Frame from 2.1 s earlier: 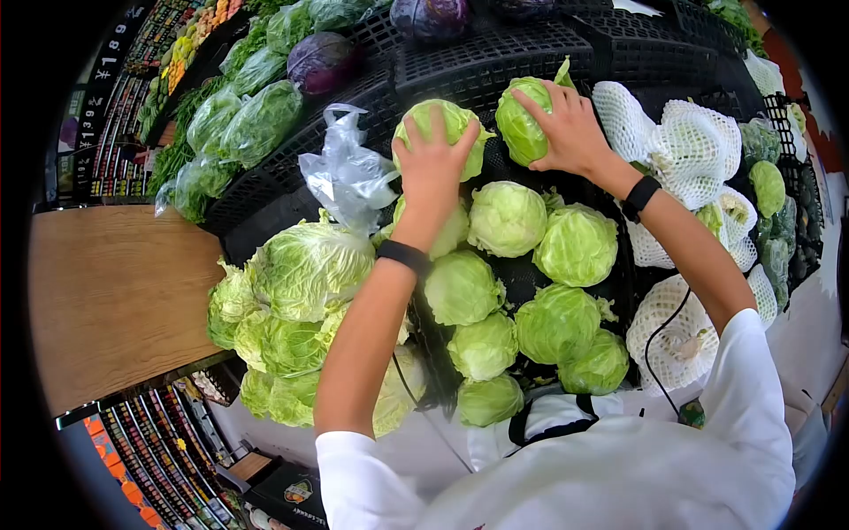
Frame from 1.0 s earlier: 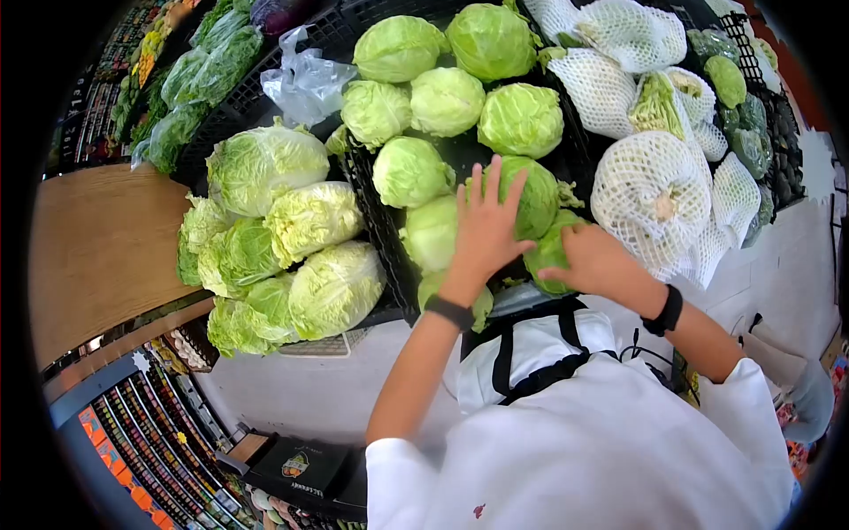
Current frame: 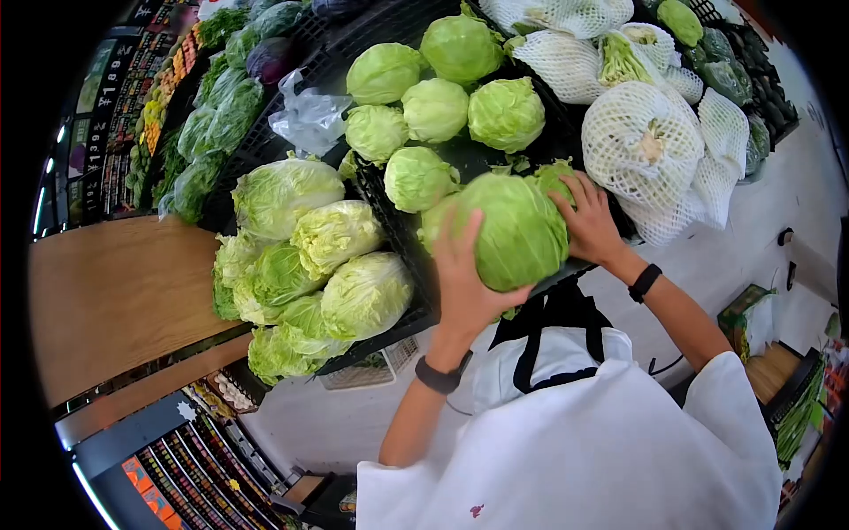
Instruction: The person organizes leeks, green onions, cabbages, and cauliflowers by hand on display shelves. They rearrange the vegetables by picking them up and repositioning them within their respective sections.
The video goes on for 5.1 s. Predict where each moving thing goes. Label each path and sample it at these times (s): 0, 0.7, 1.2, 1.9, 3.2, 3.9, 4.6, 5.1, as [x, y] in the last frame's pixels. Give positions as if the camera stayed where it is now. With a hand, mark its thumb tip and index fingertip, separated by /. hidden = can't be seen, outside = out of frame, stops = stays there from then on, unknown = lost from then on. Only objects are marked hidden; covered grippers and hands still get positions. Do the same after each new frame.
large green cabbage: [507, 232] [493, 265] [501, 264] [549, 247] [499, 191] [525, 187] [522, 183] [515, 171]
darker green cabbage: [560, 196] [542, 182] [537, 174] [543, 173] [568, 227] [577, 232] stops
left hand: [526, 275]/[481, 205] [511, 302]/[478, 240] [511, 300]/[489, 240] [552, 286]/[554, 226] [519, 229]/[481, 163] [537, 224]/[523, 160] [537, 224]/[531, 161] [535, 207]/[517, 144]
right hand: [559, 241]/[552, 189] [539, 218]/[534, 155] [540, 209]/[525, 157] [582, 208]/[553, 177] [573, 263]/[556, 203] [581, 267]/[571, 210] [493, 148]/[477, 87] [495, 129]/[476, 75]

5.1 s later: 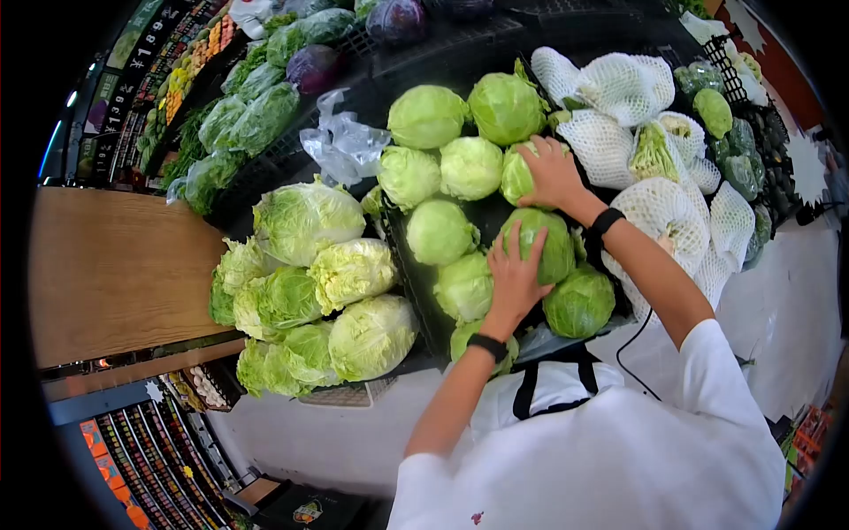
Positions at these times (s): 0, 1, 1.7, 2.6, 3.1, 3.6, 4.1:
pale whitish-green cabbage: [471, 167] [471, 167] [464, 170] [474, 201] [476, 202] [465, 169] [467, 180]
left hand: [549, 283]/[547, 225] [491, 304]/[485, 257] [494, 302]/[482, 274] [452, 262]/[447, 235] [459, 258]/[454, 231] [461, 255]/[440, 222] [488, 299]/[465, 265]
right hand: [525, 200]/[519, 143] [529, 285]/[507, 234] [469, 188]/[457, 137] [502, 209]/[456, 171] [508, 218]/[458, 182] [466, 195]/[453, 141] [469, 210]/[438, 173]

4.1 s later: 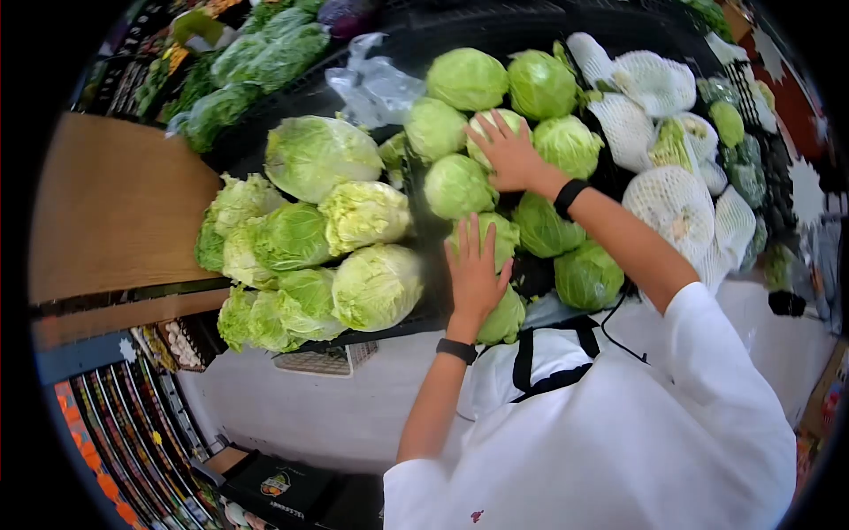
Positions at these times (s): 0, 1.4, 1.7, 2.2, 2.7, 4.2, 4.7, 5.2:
large cauliflower in white foam net: [669, 215] [669, 215] [668, 223] [679, 221] [671, 218] [670, 228] [661, 231] [621, 254]
cauliflower in white foam net: [654, 82] [654, 82] [654, 82] [654, 82] [654, 82] [653, 105] [621, 31] [626, 46]
left hand: [508, 257]/[490, 218] [635, 292]/[616, 259] [639, 228]/[611, 203] [658, 234]/[635, 209] [636, 229]/[628, 225] [667, 255]/[634, 235] [655, 266]/[626, 246] [610, 303]/[596, 281]
right hand: [497, 167]/[473, 124] [695, 301]/[698, 289] [701, 233]/[711, 218] [705, 230]/[705, 206] [717, 235]/[717, 227] [671, 100]/[654, 78] [634, 44]/[635, 20] [658, 72]/[657, 59]

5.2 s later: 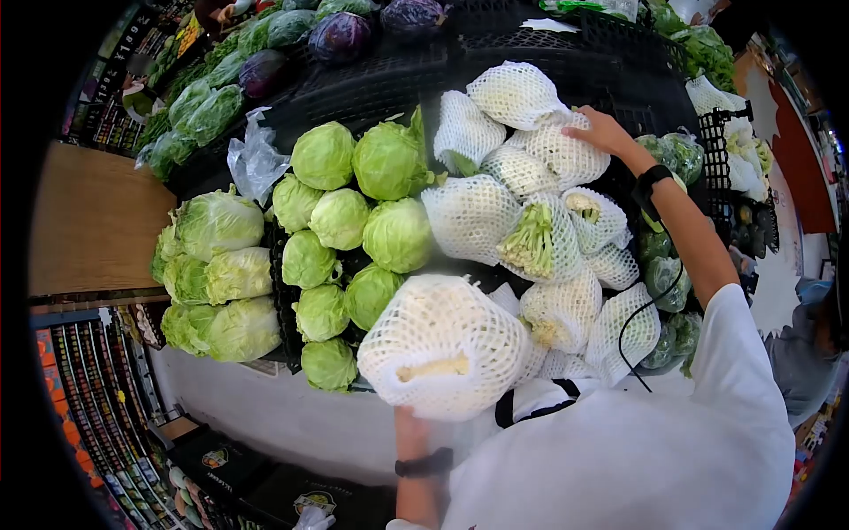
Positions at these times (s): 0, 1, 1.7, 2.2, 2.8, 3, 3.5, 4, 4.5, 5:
large cauliflower in white foam net: [442, 347] hidden [410, 383] [415, 372] [445, 326] [461, 297] [483, 282] [491, 280] [485, 283] [485, 283]
green-stemmed cauliflower in foam net: [540, 238] [540, 238] [532, 238] [579, 219] [540, 242] [545, 230] stops
oval cauliflower in white foam net: [624, 331] [624, 331] [624, 331] [624, 331] [624, 331] [624, 331] [624, 331] [622, 334] [652, 357] [605, 369]
right hand: [561, 131]/[576, 110] [605, 222]/[605, 211] [537, 271]/[518, 224] [608, 200]/[595, 190] [557, 224]/[570, 210] [506, 275]/[511, 244] [515, 259]/[515, 231] [627, 344]/[644, 323] [676, 361]/[675, 348] [647, 375]/[639, 356]

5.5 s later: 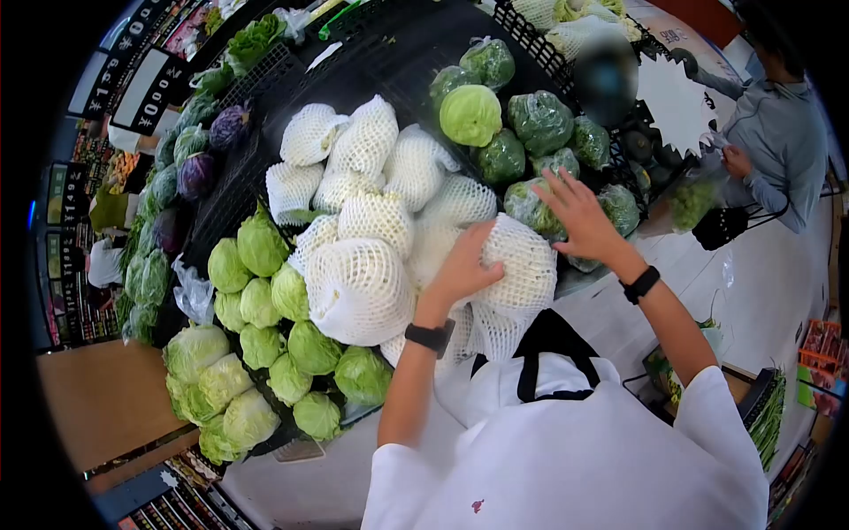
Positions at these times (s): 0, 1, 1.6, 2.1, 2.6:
oval cauliflower in white foam net: [515, 265] [493, 244] stops
round light green cabbage: [470, 115] [470, 115] [525, 164] [382, 410] [259, 351]
plastic-wrapped broccoli: [535, 207] [595, 190] hidden hidden hidden
left hand: [502, 264]/[495, 215] [513, 151]/[477, 116] [544, 197]/[543, 140] [396, 455]/[334, 448] [268, 371]/[253, 361]
right hand: [557, 233]/[538, 182] [611, 199]/[602, 159] [599, 173]/[560, 140] [389, 438]/[353, 372] [259, 373]/[242, 332]

